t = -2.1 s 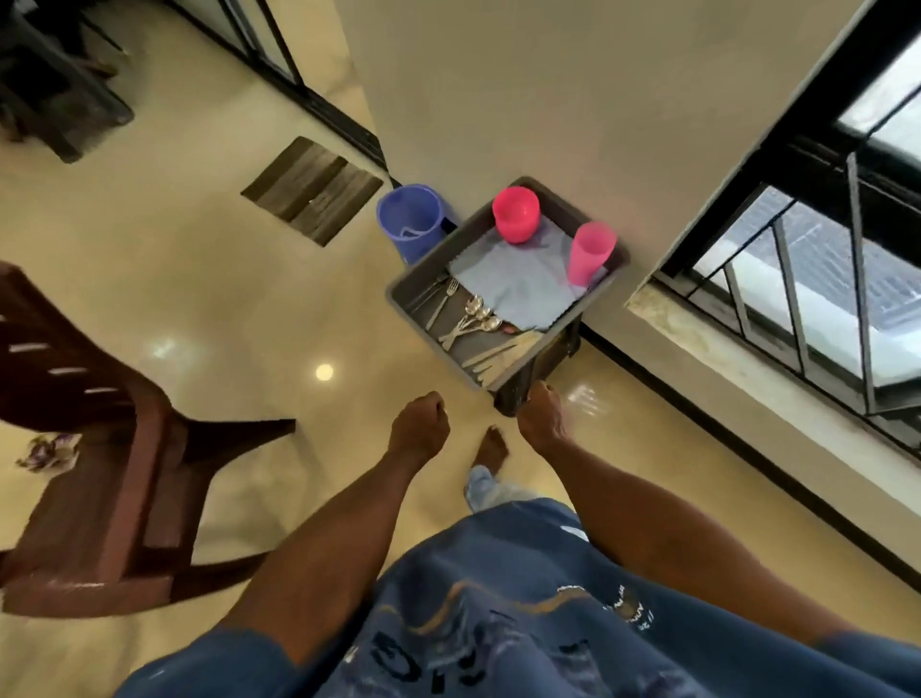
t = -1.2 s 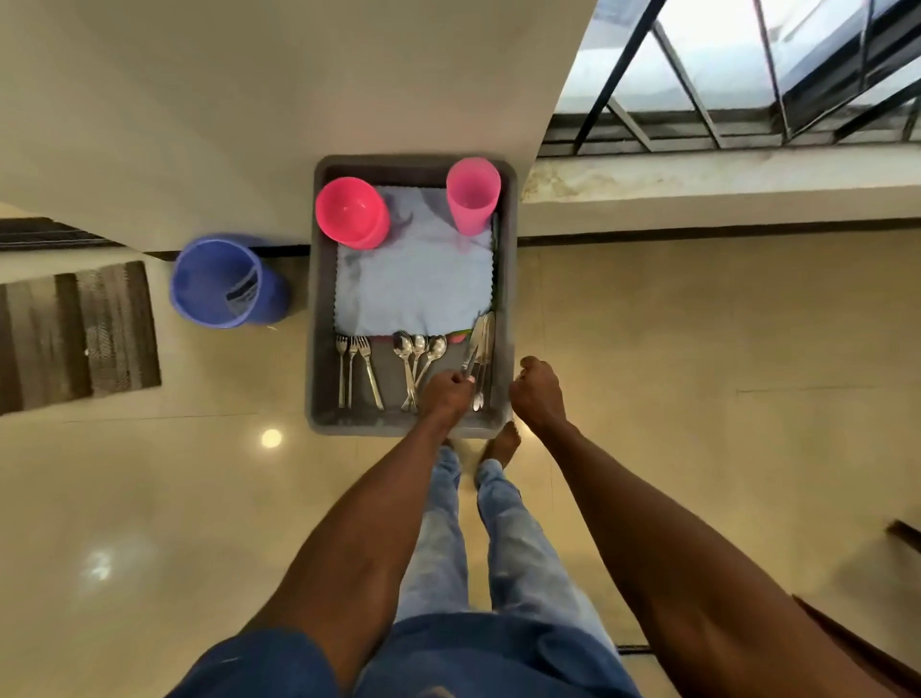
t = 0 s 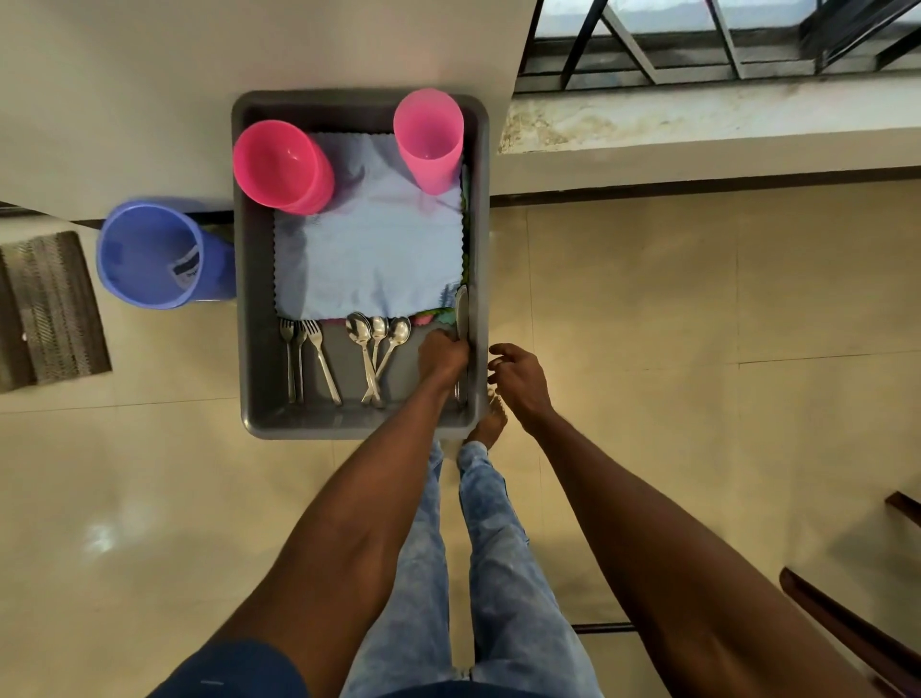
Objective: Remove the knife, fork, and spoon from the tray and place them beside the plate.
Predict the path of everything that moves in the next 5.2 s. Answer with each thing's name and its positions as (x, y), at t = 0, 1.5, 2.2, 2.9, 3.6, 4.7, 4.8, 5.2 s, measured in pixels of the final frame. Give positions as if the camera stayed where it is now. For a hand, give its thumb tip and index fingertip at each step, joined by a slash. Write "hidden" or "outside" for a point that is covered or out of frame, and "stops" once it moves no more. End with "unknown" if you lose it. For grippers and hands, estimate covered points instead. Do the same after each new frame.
bunch of steel table knives: (460, 340) (458, 364) (483, 476) outside outside outside outside outside
left hand: (458, 347)/(462, 348) (471, 354)/(471, 362) (498, 491)/(512, 485) outside outside outside outside outside
right hand: (505, 374)/(489, 349) (520, 382)/(500, 370) (556, 506)/(541, 494) outside outside outside outside outside

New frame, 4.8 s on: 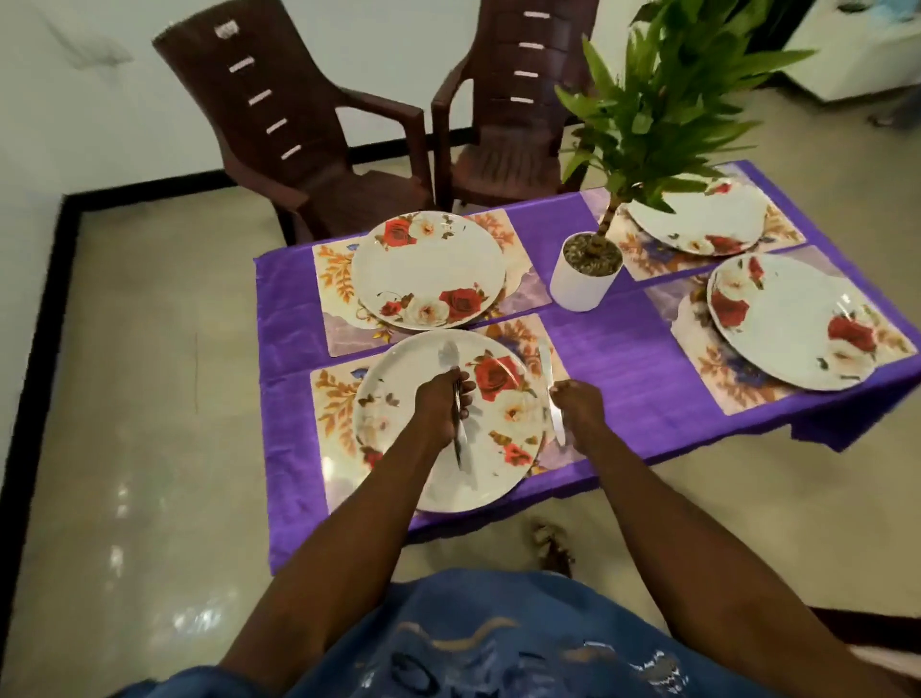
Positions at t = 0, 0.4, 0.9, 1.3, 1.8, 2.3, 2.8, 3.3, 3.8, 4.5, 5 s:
steel table knife: hidden hidden hidden hidden hidden hidden hidden (772, 354) (876, 296) (855, 298) (863, 296)
bunch of steel table knives: (455, 403) (503, 415) (493, 411) (483, 415) (484, 415) (491, 411) (563, 402) (764, 361) (821, 307) (821, 288) (854, 312)
left hand: (459, 374)/(470, 380) (502, 379)/(512, 384) (493, 371)/(504, 384) (484, 379)/(499, 389) (487, 378)/(499, 387) (495, 371)/(505, 384) (556, 372)/(573, 378) (766, 338)/(770, 342) (822, 288)/(832, 289) (821, 264)/(820, 271) (852, 287)/(844, 294)
right hand: (554, 394)/(548, 390) (557, 400)/(551, 397) (556, 403)/(560, 394) (556, 400)/(558, 393) (558, 398)/(558, 396) (559, 396)/(559, 396) (595, 390)/(606, 393) (774, 349)/(768, 357) (878, 304)/(870, 301) stops

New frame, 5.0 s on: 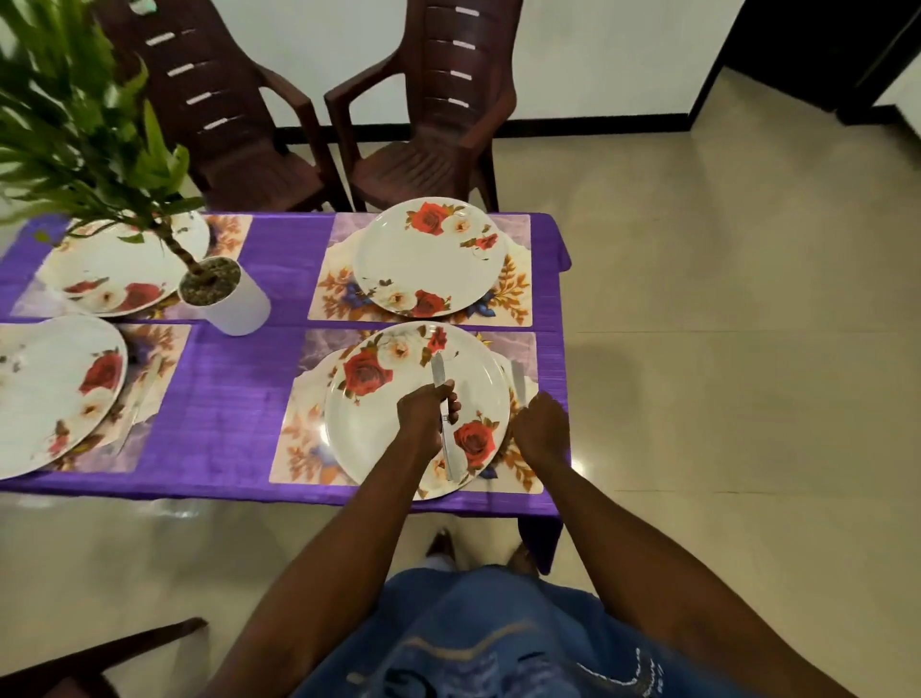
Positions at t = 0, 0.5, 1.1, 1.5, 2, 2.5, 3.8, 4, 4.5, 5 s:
steel table knife: hidden hidden hidden hidden hidden hidden (629, 191) (609, 154) (573, 87) (485, 112)
steel table knife: hidden hidden hidden hidden hidden hidden hidden hidden (553, 117) (478, 140)
bunch of steel table knives: (446, 416) (430, 422) (421, 423) (419, 427) (422, 428) (472, 416) (611, 193) (598, 160) hidden hidden
left hand: (454, 386)/(454, 392) (441, 393)/(440, 399) (431, 396)/(429, 401) (428, 399)/(427, 404) (433, 398)/(432, 404) (479, 382)/(476, 388) (612, 178)/(612, 176) (598, 145)/(596, 146) (548, 110)/(548, 106) (465, 134)/(463, 133)
right hand: (526, 414)/(528, 411) (514, 413)/(518, 418) (500, 416)/(525, 409) (505, 423)/(526, 410) (508, 423)/(517, 412) (514, 429)/(522, 412) (631, 179)/(625, 194) (611, 157)/(609, 161) (572, 91)/(567, 99) (479, 121)/(485, 125)

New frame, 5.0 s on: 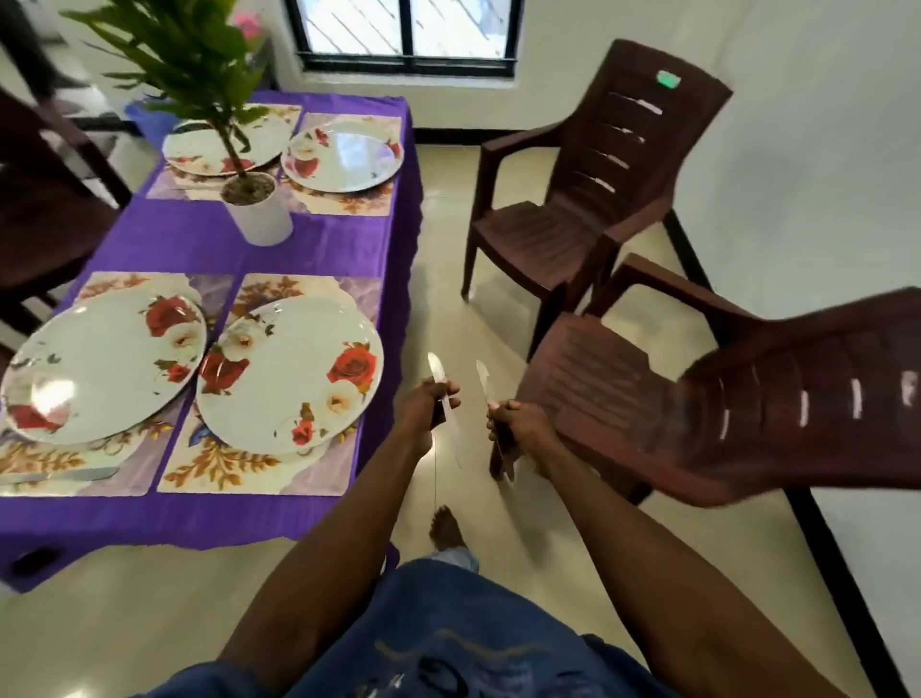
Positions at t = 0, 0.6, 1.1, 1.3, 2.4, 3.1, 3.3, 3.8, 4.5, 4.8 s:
steel table knife: (494, 413) (357, 305) (322, 280) stops
steel table knife: (448, 409) (311, 350) (298, 316) (308, 304) (314, 314) (312, 286) (324, 259) (359, 175) (373, 106) (368, 114)
left hand: (448, 387)/(451, 384) (301, 334)/(310, 330) (277, 309)/(286, 304) (286, 296)/(298, 293) (288, 300)/(300, 306) (289, 278)/(294, 283) (299, 252)/(300, 256) (344, 176)/(341, 176) (344, 127)/(346, 127) (334, 125)/(336, 126)
right hand: (493, 410)/(488, 419) (357, 312)/(345, 309) (326, 277)/(321, 283) (326, 275)/(324, 283) (322, 285)/(318, 283) (323, 260)/(322, 268) (327, 247)/(327, 252) (358, 178)/(362, 184) (377, 105)/(375, 115) (372, 113)/(371, 120)

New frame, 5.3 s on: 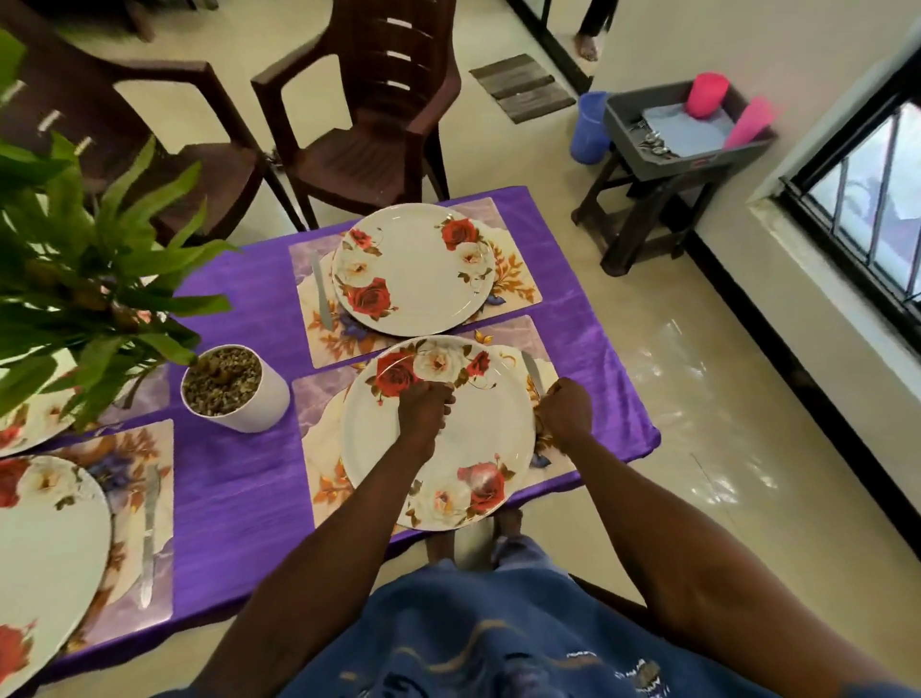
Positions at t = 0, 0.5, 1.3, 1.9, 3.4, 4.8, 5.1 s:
left hand: (448, 390)/(451, 392) (475, 389)/(480, 397) (462, 422)/(466, 428) (505, 377)/(511, 384) (661, 212)/(654, 221) (653, 106)/(648, 113) (649, 130)/(644, 132)
right hand: (553, 402)/(550, 400) (560, 397)/(554, 399) (554, 403)/(552, 394) (567, 385)/(565, 386) (722, 216)/(714, 221) (692, 103)/(686, 110) (680, 123)/(675, 122)

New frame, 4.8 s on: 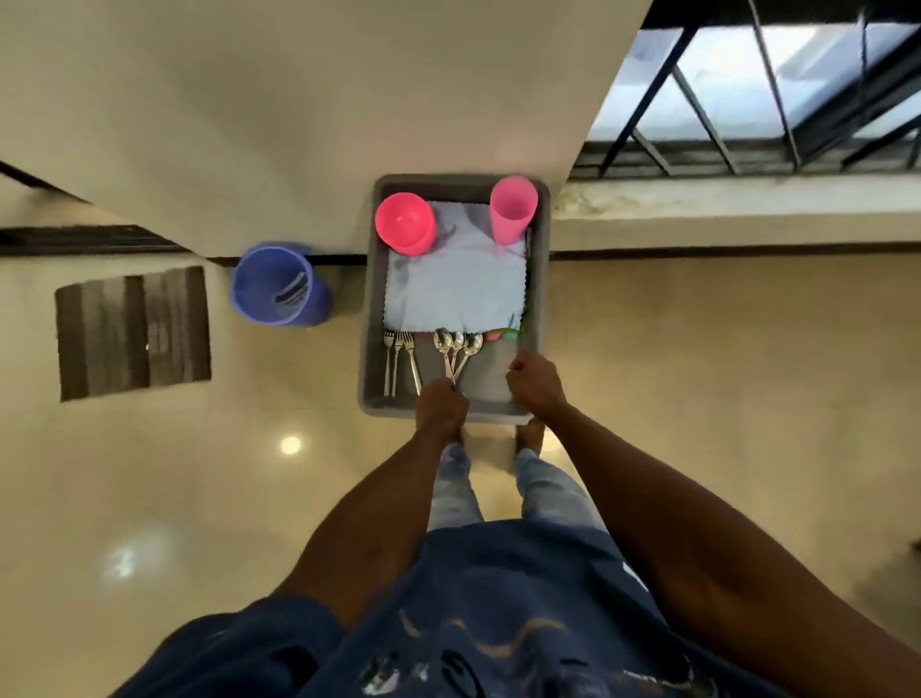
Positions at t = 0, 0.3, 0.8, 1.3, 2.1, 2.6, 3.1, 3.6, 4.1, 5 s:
bunch of steel spoons: (455, 354) (455, 354) (457, 354) (495, 350) (598, 521) (621, 684) outside outside outside outside
left hand: (456, 396)/(456, 400) (460, 380)/(449, 378) (456, 367)/(452, 366) (488, 371)/(502, 370) (605, 531)/(600, 540) (621, 694)/outside outside outside outside outside
right hand: (519, 377)/(515, 379) (509, 372)/(502, 377) (505, 375)/(501, 379) (552, 391)/(543, 391) (602, 578)/(597, 566) outside outside outside outside outside

